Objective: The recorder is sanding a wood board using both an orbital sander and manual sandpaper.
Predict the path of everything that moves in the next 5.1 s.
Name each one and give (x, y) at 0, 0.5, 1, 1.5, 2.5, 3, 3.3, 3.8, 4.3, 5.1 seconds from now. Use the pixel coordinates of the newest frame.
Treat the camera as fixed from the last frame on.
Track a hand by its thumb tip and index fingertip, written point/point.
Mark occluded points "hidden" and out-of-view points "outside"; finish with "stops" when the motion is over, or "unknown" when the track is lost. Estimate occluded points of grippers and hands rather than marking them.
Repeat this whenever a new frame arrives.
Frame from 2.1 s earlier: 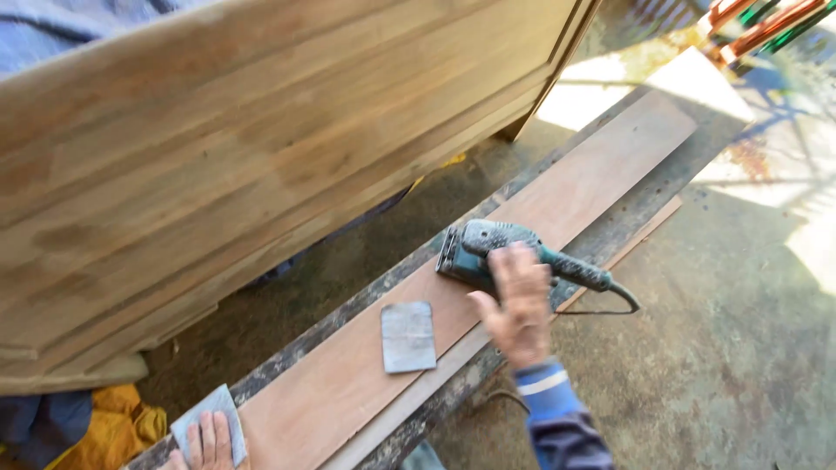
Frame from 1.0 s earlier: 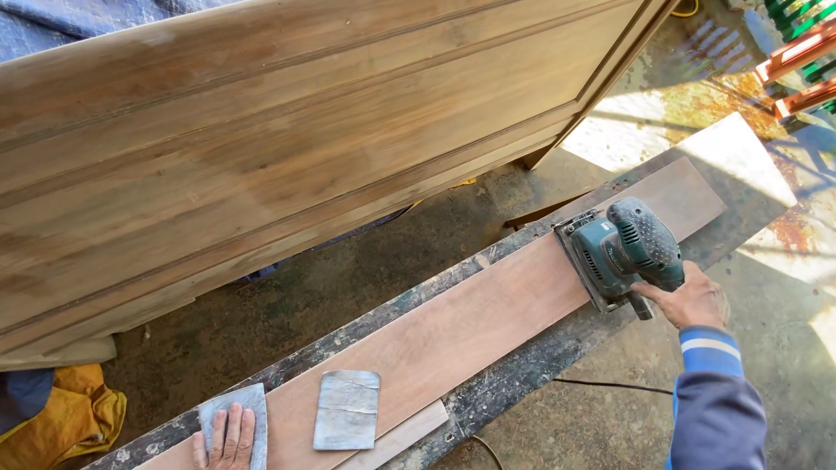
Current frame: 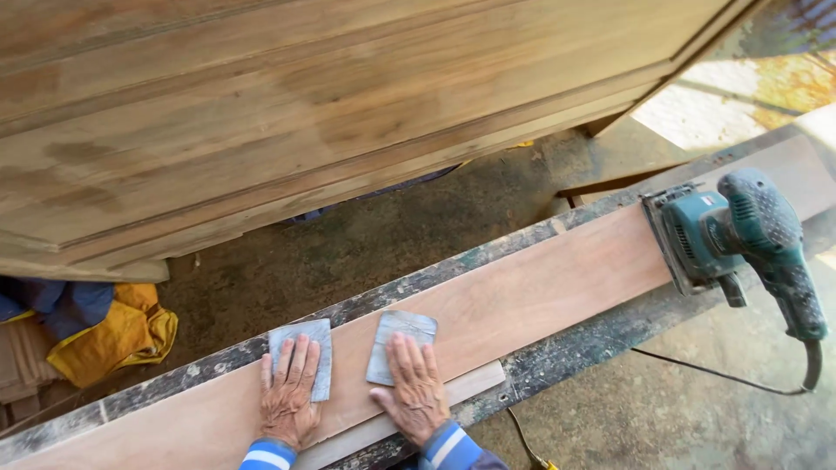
gray folded sandpaper: (300, 358) (295, 362) (290, 357) (286, 362) (288, 366) (292, 366) (291, 362) (289, 366) stops
gray folded sandpaper: (402, 347) (556, 278) (609, 279) (636, 267) (479, 286) (397, 344) (583, 245) (594, 250) (472, 322) (581, 240)
left hand: (318, 383)/(314, 344) (318, 386)/(308, 351) (314, 381)/(302, 348) (303, 383)/(299, 356) (303, 386)/(301, 357) (310, 391)/(306, 355) (314, 388)/(305, 351) (307, 389)/(301, 355) (304, 388)/(301, 357) (304, 389)/(301, 362)
right hand: (370, 392)/(390, 340) (506, 302)/(530, 274) (561, 292)/(593, 273) (607, 263)/(637, 251) (452, 317)/(479, 278) (372, 391)/(390, 333) (547, 248)/(578, 226) (553, 255)/(581, 234) (452, 333)/(471, 299) (563, 240)/(586, 212)

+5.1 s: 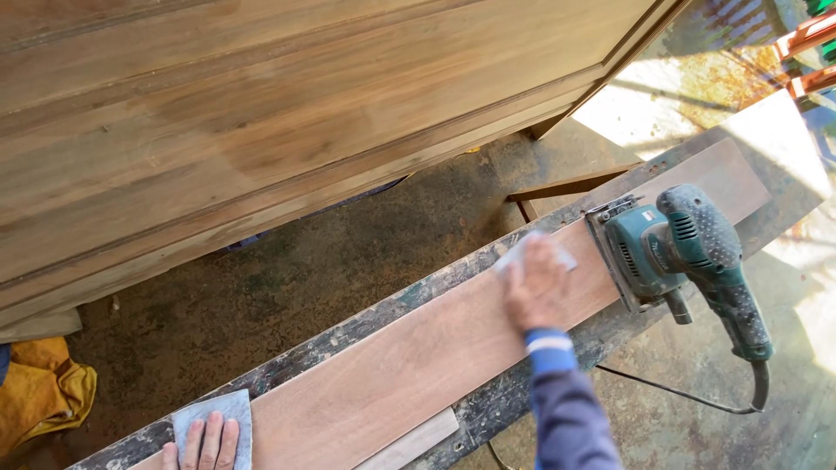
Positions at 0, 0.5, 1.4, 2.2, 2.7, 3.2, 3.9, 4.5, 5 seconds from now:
gray folded sandpaper: (213, 431) (206, 423) (205, 429) (205, 444) outside outside outside (106, 468) (227, 412)
gray folded sandpaper: (534, 261) (531, 301) (444, 331) (364, 381) (233, 440) outside outside outside (338, 432)
left hand: (236, 453)/(231, 422) (242, 447)/(224, 413) (230, 449)/(222, 414) outside/(222, 428) outside outside/(122, 468) outside/(125, 463) outside/(131, 453) (243, 442)/(251, 401)
right hand: (515, 262)/(537, 232) (508, 309)/(534, 278) (412, 349)/(441, 308) (342, 407)/(350, 366) (209, 464)/(218, 411) outside outside outside/(242, 448) (319, 435)/(353, 405)

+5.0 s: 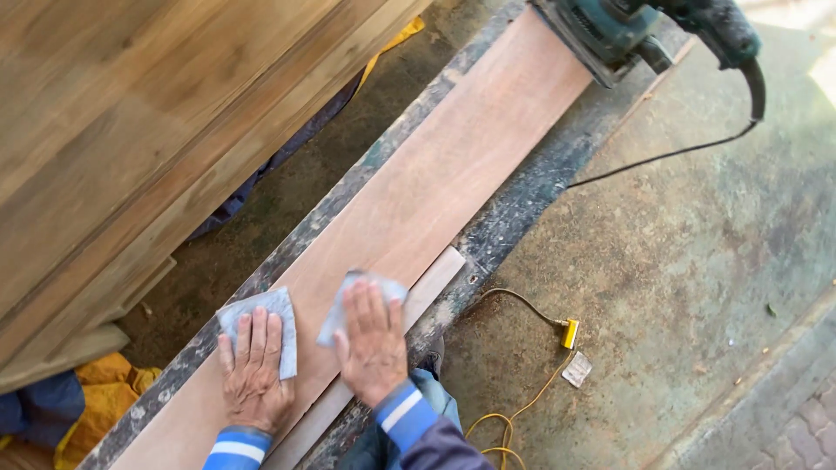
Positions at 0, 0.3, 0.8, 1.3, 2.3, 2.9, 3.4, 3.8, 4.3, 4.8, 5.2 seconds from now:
gray folded sandpaper: (362, 309) (457, 204) (366, 294) (359, 293) (363, 294) (365, 295) (362, 293) (357, 292) stops
right hand: (348, 322)/(364, 279) (423, 218)/(445, 181) (333, 312)/(360, 271) (328, 311)/(352, 271) (333, 311)/(359, 271) (334, 312)/(361, 273) (330, 310)/(356, 271) stops

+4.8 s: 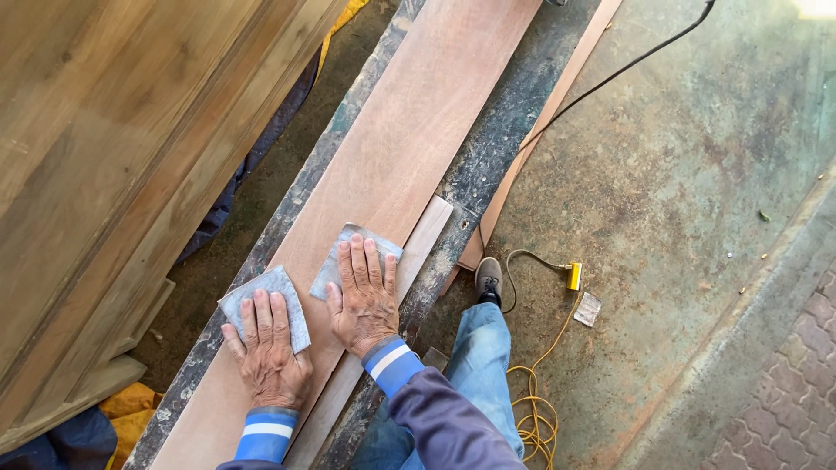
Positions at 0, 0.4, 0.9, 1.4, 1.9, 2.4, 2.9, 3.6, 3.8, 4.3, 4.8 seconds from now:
gray folded sandpaper: (264, 311) (263, 314) (260, 336) (261, 362) (263, 363) (274, 371) (269, 353) stops
gray folded sandpaper: (355, 264) (353, 268) (405, 166) (446, 153) (455, 149) (380, 170) (382, 219) (469, 93) (435, 55) (443, 55) (447, 34)
left hand: (297, 331)/(276, 296) (296, 335)/(277, 298) (298, 347)/(265, 318) (304, 359)/(269, 340) (306, 361)/(271, 348) (309, 367)/(281, 353) (308, 355)/(273, 336) stops
right hand: (330, 287)/(346, 243) (329, 291)/(344, 245) (393, 194)/(397, 147) (438, 188)/(428, 153) (450, 173)/(443, 133) (376, 206)/(357, 154) (385, 239)/(364, 194) (466, 118)/(456, 82) (410, 91)/(416, 42) (426, 88)/(421, 47) (432, 59)/(430, 17)

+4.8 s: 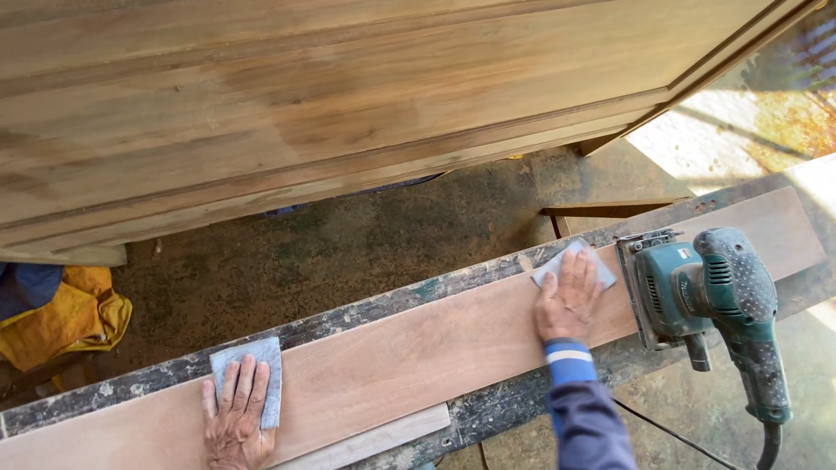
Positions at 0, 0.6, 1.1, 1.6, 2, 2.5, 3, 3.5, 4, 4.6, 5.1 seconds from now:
gray folded sandpaper: (247, 381) (250, 383) (247, 387) (247, 387) (251, 388) (208, 408) (156, 426) (155, 426) (145, 429) (142, 421) (140, 412)
gray folded sandpaper: (573, 272) (538, 285) (569, 274) (448, 319) (448, 324) (545, 312) (313, 355) (318, 355) (386, 347) (454, 370) (506, 364)
left hand: (272, 401)/(261, 365) (273, 407)/(266, 366) (268, 409)/(263, 369) (271, 410)/(263, 367) (271, 411)/(263, 367) (206, 439)/(217, 392) (177, 455)/(167, 406) (172, 453)/(167, 405) (168, 454)/(161, 411) (176, 447)/(162, 405) (171, 439)/(159, 399)
right hand: (548, 275)/(573, 249) (524, 292)/(534, 263) (558, 278)/(574, 253) (436, 340)/(437, 309) (418, 345)/(439, 308) (516, 314)/(543, 285) (296, 377)/(295, 346) (297, 375)/(300, 337) (359, 369)/(373, 335) (426, 380)/(456, 348) (492, 376)/(503, 346)

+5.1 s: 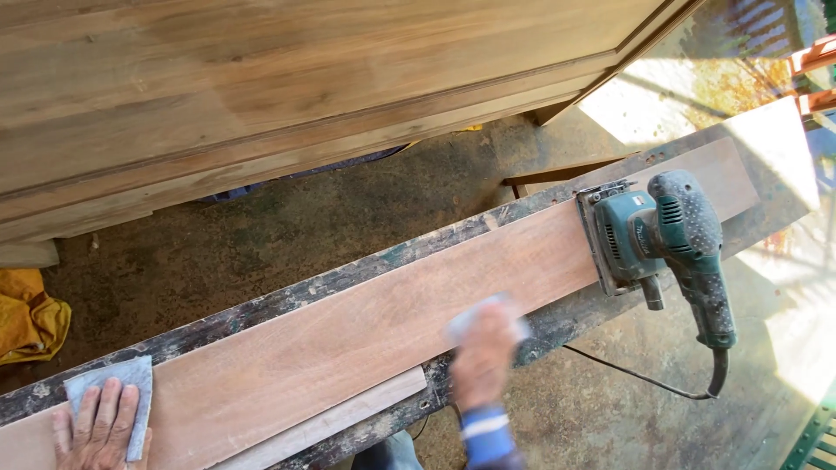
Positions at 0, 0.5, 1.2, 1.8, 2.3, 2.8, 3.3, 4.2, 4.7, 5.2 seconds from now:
teal orbital sander: (657, 232) (657, 232) (657, 232) (657, 232) (657, 232) (625, 254) (596, 265) (593, 250) stops
gray folded sandpaper: (110, 405) (237, 358) (234, 368) (238, 372) (318, 360) (380, 364) (396, 360) (133, 442) (111, 448) (105, 451)
gray folded sandpaper: (487, 322) (544, 270) (411, 304) (455, 311) (443, 309) (440, 322) (440, 322) (304, 379) (403, 340) (485, 326)
left hand: (148, 429)/(129, 389) (263, 388)/(256, 345) (263, 393)/(252, 352) (260, 398)/(254, 353) (322, 384)/(334, 347) (389, 388)/(407, 359) (407, 391)/(424, 357) outside/(146, 429) outside/(130, 437) outside/(124, 437)
right hand: (474, 335)/(484, 304) (527, 270)/(550, 248) (381, 326)/(404, 287) (426, 326)/(449, 292) (424, 329)/(443, 288) (648, 316)/(676, 303) (616, 339)/(636, 332) (279, 433)/(287, 382) (366, 371)/(382, 338) (463, 332)/(484, 312)

